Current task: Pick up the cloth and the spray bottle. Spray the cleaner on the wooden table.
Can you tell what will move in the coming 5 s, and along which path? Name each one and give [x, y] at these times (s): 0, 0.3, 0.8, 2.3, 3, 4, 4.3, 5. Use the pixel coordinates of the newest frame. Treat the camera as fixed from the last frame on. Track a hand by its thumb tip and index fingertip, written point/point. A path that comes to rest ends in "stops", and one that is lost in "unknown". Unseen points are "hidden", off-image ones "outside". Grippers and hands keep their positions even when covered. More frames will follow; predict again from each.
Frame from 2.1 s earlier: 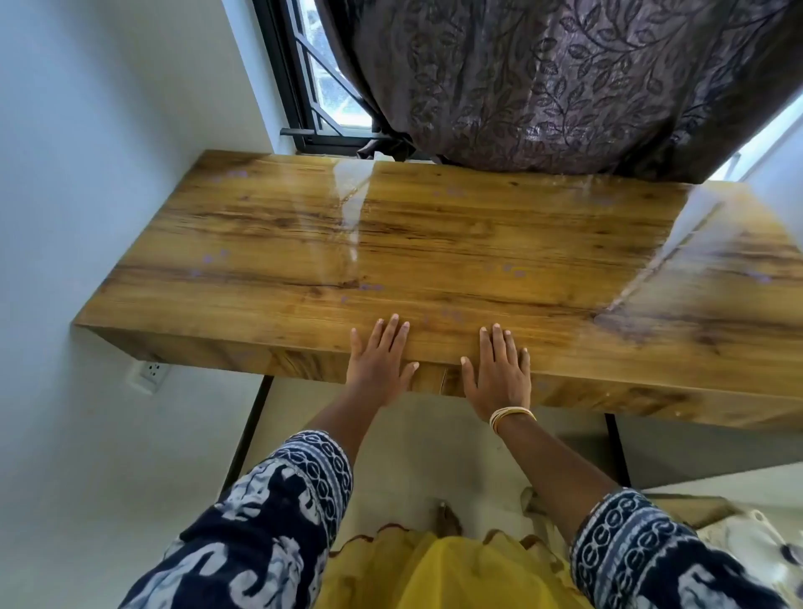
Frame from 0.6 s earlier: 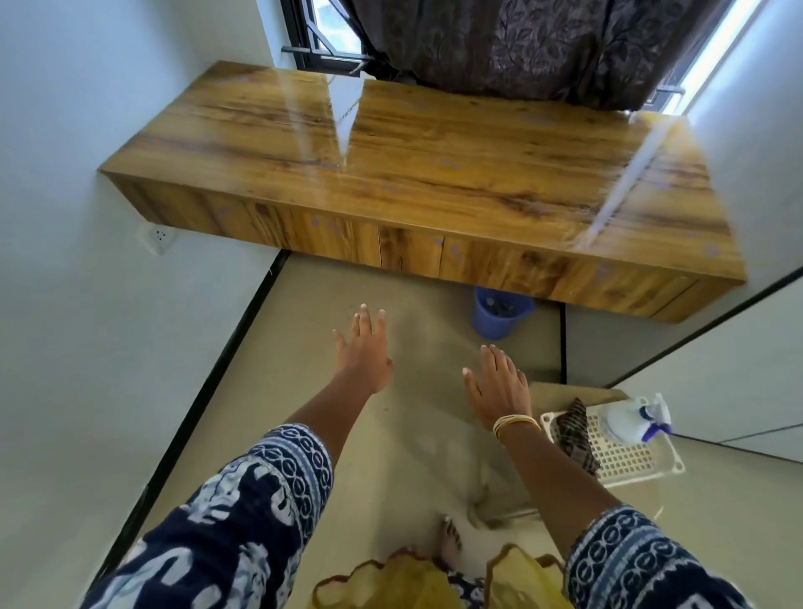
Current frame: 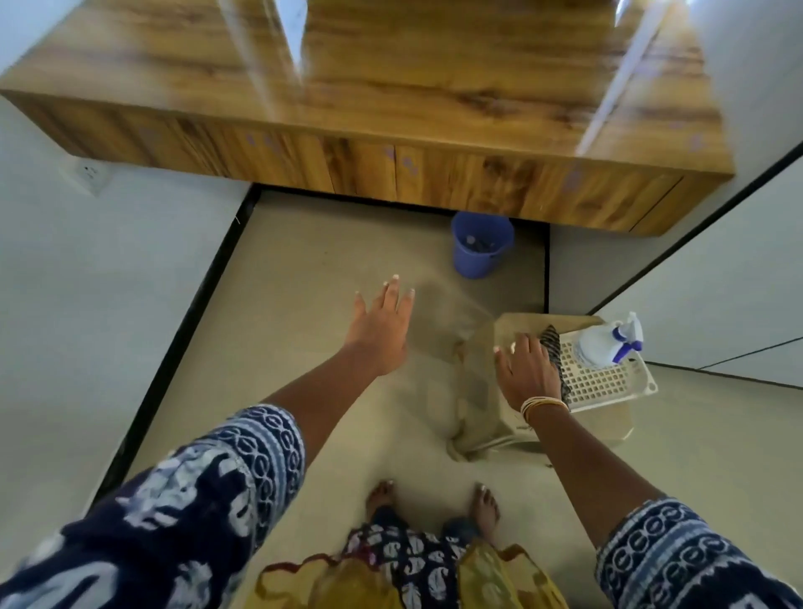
dark checked cloth: [552, 352] [550, 348] [548, 356] [511, 320] [375, 207] [187, 9] outside outside
white spray bottle with blue trigger: [605, 344] [605, 344] [605, 344] [570, 344] [477, 241] [327, 43] [317, 41] [241, 2]
left hand: [405, 335]/[409, 286] [456, 349]/[458, 307] [494, 342]/[485, 310] [513, 302]/[506, 312] [386, 178]/[378, 199] outside/[185, 11] outside outside
right hand: [501, 351]/[518, 348] [538, 370]/[551, 359] [538, 381]/[561, 371] [580, 327]/[584, 328] [454, 191]/[458, 201] outside/[266, 5] outside outside

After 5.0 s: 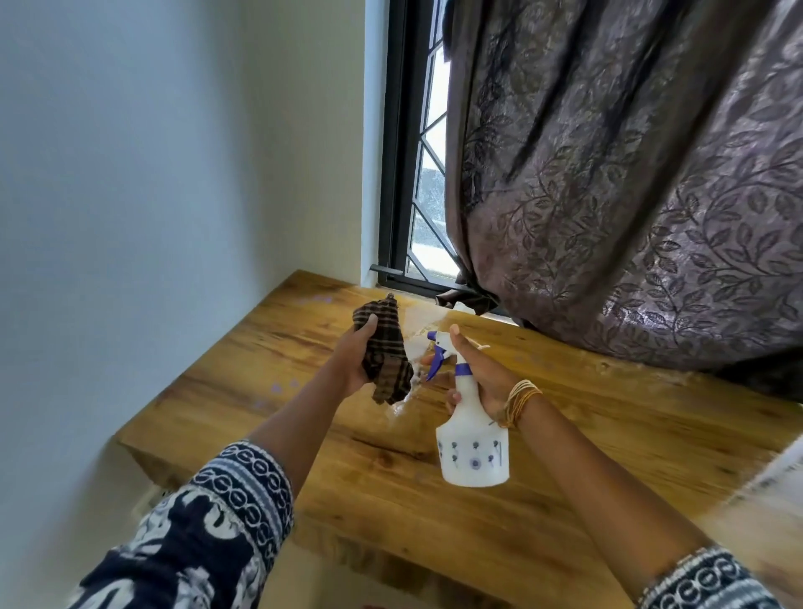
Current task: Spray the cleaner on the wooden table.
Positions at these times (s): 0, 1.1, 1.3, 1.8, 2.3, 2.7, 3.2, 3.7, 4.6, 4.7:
dark checked cloth: [385, 349] [377, 347] [376, 347] [378, 345] [382, 348] [400, 353] [410, 357] [422, 368] [438, 403] [430, 411]
white spray bottle with blue trigger: [470, 431] [458, 426] [458, 423] [462, 421] [467, 418] [510, 387] [525, 388] stops
left hand: [378, 319]/[389, 331] [366, 314]/[387, 329] [367, 314]/[386, 329] [368, 312]/[386, 327] [374, 315]/[391, 330] [394, 321]/[410, 338] [409, 327]/[419, 342] [422, 336]/[429, 351] [447, 372]/[452, 384] [435, 377]/[442, 392]
right hand: [451, 325]/[424, 365] [420, 326]/[419, 365] [415, 323]/[415, 362] [421, 321]/[422, 358] [437, 318]/[429, 349] [491, 320]/[493, 328] [517, 341]/[525, 340] [529, 356]/[562, 345] [446, 394]/[442, 391] [425, 403]/[425, 394]

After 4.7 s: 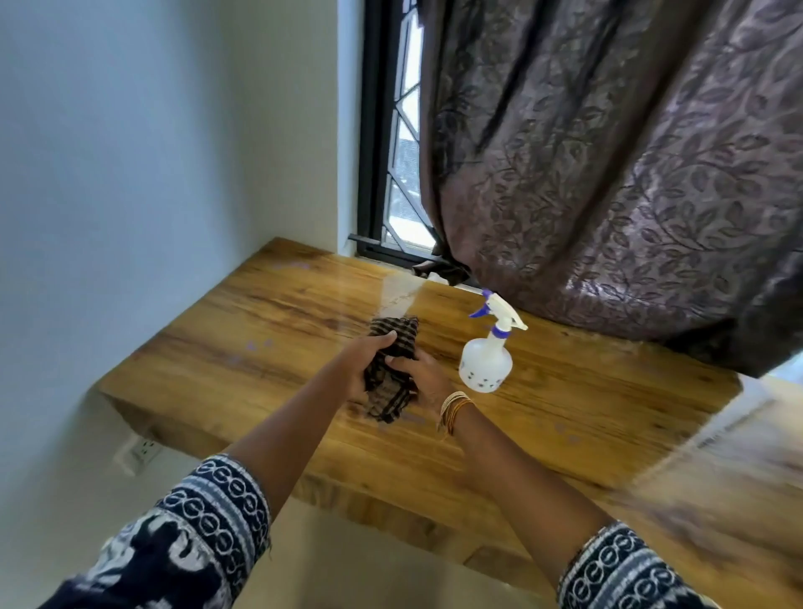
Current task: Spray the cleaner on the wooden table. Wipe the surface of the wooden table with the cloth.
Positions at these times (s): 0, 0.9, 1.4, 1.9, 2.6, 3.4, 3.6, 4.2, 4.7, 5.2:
dark checked cloth: [391, 367] [304, 295] [296, 286] [354, 261] [285, 266] [282, 244] [295, 249] [276, 253] [317, 270] [361, 274]
left hand: [398, 335]/[405, 351] [248, 304]/[250, 302] [246, 297]/[243, 284] [253, 291]/[250, 274] stops
right hand: [387, 359]/[387, 351] [295, 289]/[313, 273] [289, 300]/[290, 287] [342, 266]/[348, 256] [273, 274]/[266, 261] [279, 246]/[276, 238] [285, 257]/[286, 247] [273, 264]/[268, 254] [292, 276]/[296, 260] [340, 274]/[353, 259]

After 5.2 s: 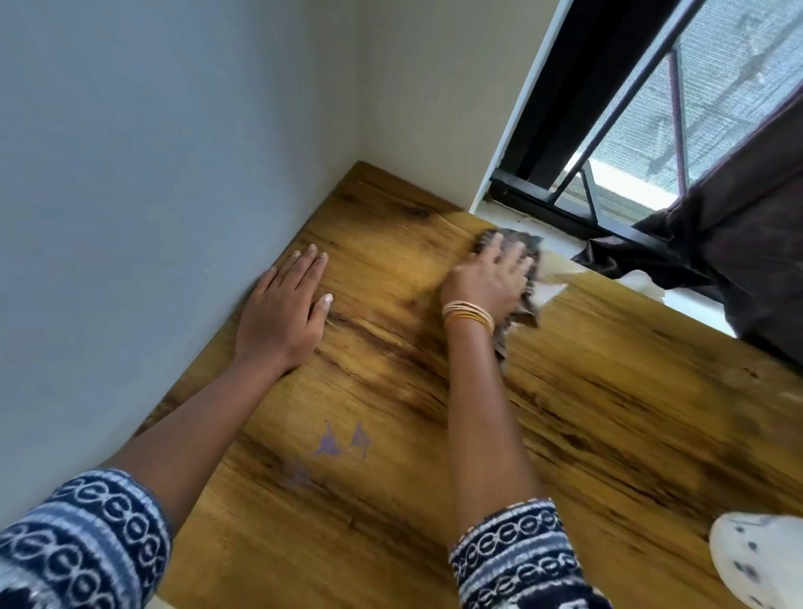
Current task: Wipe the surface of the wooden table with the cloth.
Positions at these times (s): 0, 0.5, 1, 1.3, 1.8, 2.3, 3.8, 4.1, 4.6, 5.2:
dark checked cloth: [514, 270] [548, 256] [323, 279] [424, 214] [375, 183] [328, 231] [384, 335] [252, 473] [179, 432] [145, 463]
left hand: [325, 296]/[320, 254] [324, 295]/[319, 254] [284, 368]/[272, 319] [250, 412]/[240, 362] [244, 406]/[239, 357] [244, 407]/[238, 358] [155, 555]/[151, 492] [143, 570]/[139, 502] [118, 602]/[93, 534] outside/[51, 595]
right hand: [477, 265]/[501, 234] [526, 263]/[539, 237] [327, 314]/[303, 285] [392, 239]/[387, 208] [364, 212]/[356, 183] [351, 249]/[332, 222] [375, 369]/[366, 330] [288, 492]/[259, 457] [165, 490]/[148, 443] [132, 521]/[110, 475]

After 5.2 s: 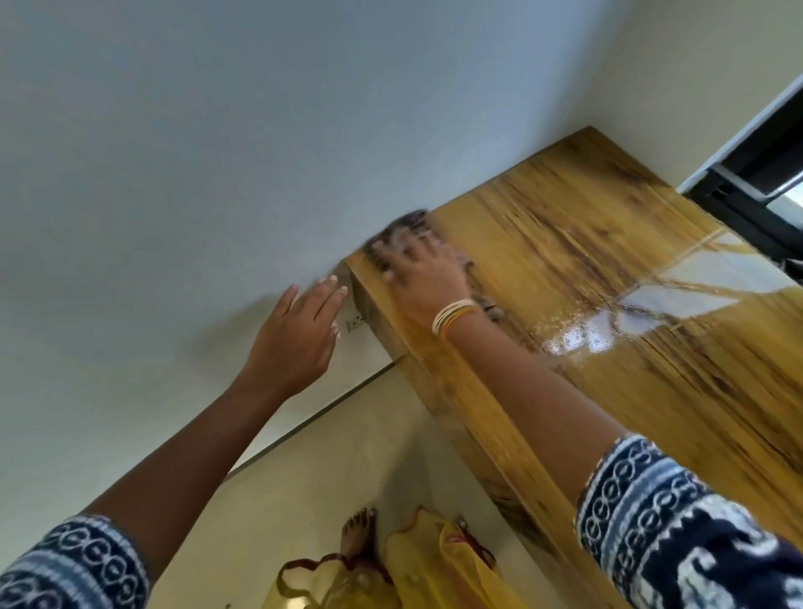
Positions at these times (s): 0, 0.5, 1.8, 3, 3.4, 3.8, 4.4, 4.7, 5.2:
dark checked cloth: [408, 244] [552, 232] [650, 274] [704, 282] [792, 288] [649, 352] [550, 331] [596, 285] [482, 356]
left hand: [331, 328]/[333, 291] [375, 336]/[379, 296] [556, 329]/[556, 299] [617, 341]/[607, 308] [611, 339]/[608, 311] [582, 357]/[586, 340] [466, 398]/[450, 353] stops
right hand: [389, 274]/[382, 245] [516, 259]/[519, 234] [646, 300]/[637, 275] [675, 307]/[676, 281] [758, 301]/[767, 279] [628, 400]/[618, 363] [536, 374]/[522, 340] [617, 315]/[605, 288] [493, 407]/[469, 375]

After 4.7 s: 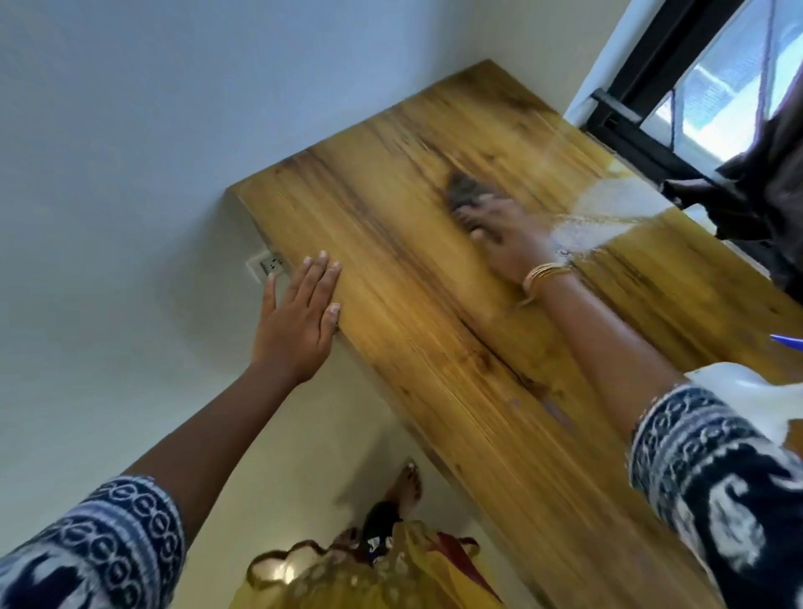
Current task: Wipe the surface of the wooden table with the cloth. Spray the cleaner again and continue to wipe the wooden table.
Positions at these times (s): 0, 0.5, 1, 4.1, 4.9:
dark checked cloth: [472, 201] [356, 266] [594, 234] [611, 322] [709, 365]
white spray bottle with blue trigger: [747, 399] [747, 399] [747, 399] [733, 328] [514, 412]
left hand: [331, 303]/[330, 265] [334, 304]/[326, 264] [375, 355]/[370, 301] outside/[795, 261] [639, 359]/[639, 380]
right hand: [490, 227]/[481, 204] [367, 313]/[347, 287] [547, 253]/[556, 228] [616, 384]/[610, 346] [758, 352]/[658, 330]

